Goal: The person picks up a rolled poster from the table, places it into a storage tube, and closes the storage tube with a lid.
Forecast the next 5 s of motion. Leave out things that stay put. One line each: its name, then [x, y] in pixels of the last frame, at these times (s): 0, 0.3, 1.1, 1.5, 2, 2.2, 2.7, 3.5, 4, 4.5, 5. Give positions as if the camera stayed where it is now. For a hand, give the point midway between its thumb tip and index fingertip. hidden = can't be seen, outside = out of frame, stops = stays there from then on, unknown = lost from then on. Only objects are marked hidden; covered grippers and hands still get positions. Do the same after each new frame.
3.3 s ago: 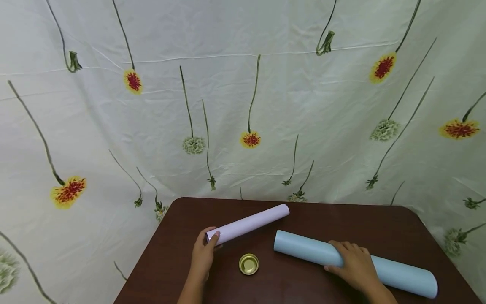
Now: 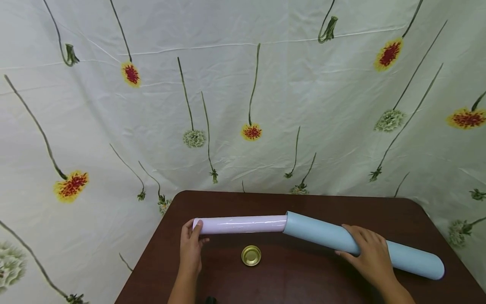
light blue storage tube: [361, 245] [361, 245] [358, 247] [358, 247] [357, 247] [357, 248] [355, 248] [352, 248] stops
left hand: [189, 219] [189, 218] [193, 219] [194, 218] [197, 217] [198, 217] [199, 219] [203, 219] [205, 219] [208, 219] [213, 220]
right hand: [329, 238] [329, 240] [327, 241] [326, 242] [325, 242] [325, 242] [323, 243] [320, 244] stops

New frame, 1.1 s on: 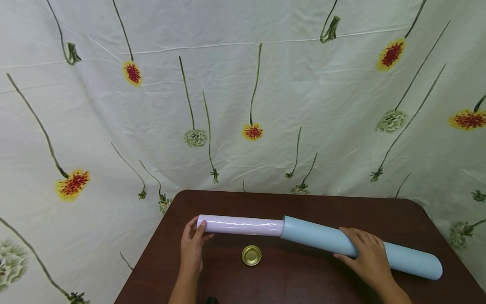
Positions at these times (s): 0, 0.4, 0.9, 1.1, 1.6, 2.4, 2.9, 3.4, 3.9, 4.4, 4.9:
light blue storage tube: [359, 247] [358, 247] [358, 247] [358, 248] [356, 248] [353, 248] [351, 249] stops
left hand: [193, 218] [195, 218] [198, 217] [198, 217] [200, 218] [203, 218] [206, 218] [209, 219] [214, 219] stops
right hand: [327, 242] [326, 242] [326, 242] [325, 243] [324, 243] [320, 244] [319, 244] [319, 245] [317, 245] stops

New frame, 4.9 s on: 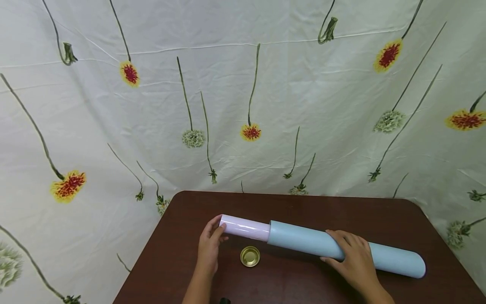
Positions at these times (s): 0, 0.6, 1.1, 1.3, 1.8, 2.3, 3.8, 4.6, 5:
rolled lilac poster: [245, 228] [248, 227] [250, 227] [251, 226] [251, 226] [252, 226] [257, 231] hidden hidden
light blue storage tube: [346, 248] [345, 248] [342, 246] [342, 246] [340, 245] [339, 244] [333, 244] stops
left hand: [215, 218] [222, 220] [226, 220] [227, 219] [231, 219] [234, 221] [246, 227] stops
right hand: [314, 245] [313, 244] [311, 243] [311, 242] [309, 241] [307, 240] [304, 241] stops

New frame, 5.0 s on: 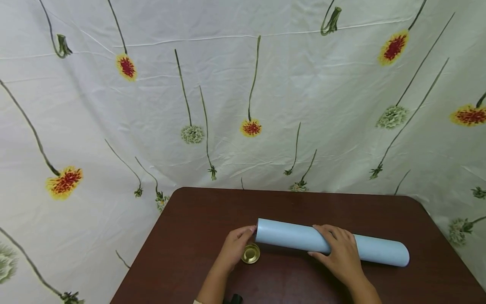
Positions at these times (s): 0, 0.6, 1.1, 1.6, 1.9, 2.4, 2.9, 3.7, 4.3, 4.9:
light blue storage tube: [332, 242] [336, 241] [341, 241] [342, 242] [342, 242] [342, 242] [339, 242] [330, 243] [323, 244] [320, 246]
round gold lid: [251, 253] [251, 253] [251, 252] [252, 251] [250, 245] [249, 235] [252, 228] [254, 225] hidden hidden
left hand: [246, 227] [245, 232] [247, 250] [246, 252] [247, 247] [246, 233] [246, 227] [245, 223] [243, 223] [249, 228]

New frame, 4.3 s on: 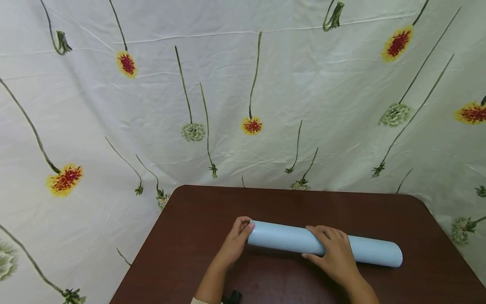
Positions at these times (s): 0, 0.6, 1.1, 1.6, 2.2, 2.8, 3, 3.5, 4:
light blue storage tube: [324, 243] [321, 245] [321, 245] [321, 245] [320, 245] [318, 245] [315, 242] [310, 240] [301, 241]
left hand: [244, 221] [249, 227] [248, 227] [248, 227] [248, 227] [244, 227] [241, 223] [233, 221] [225, 225]
right hand: [295, 241] [291, 243] [291, 243] [291, 243] [291, 243] [290, 242] [294, 240] [302, 238] [319, 241]

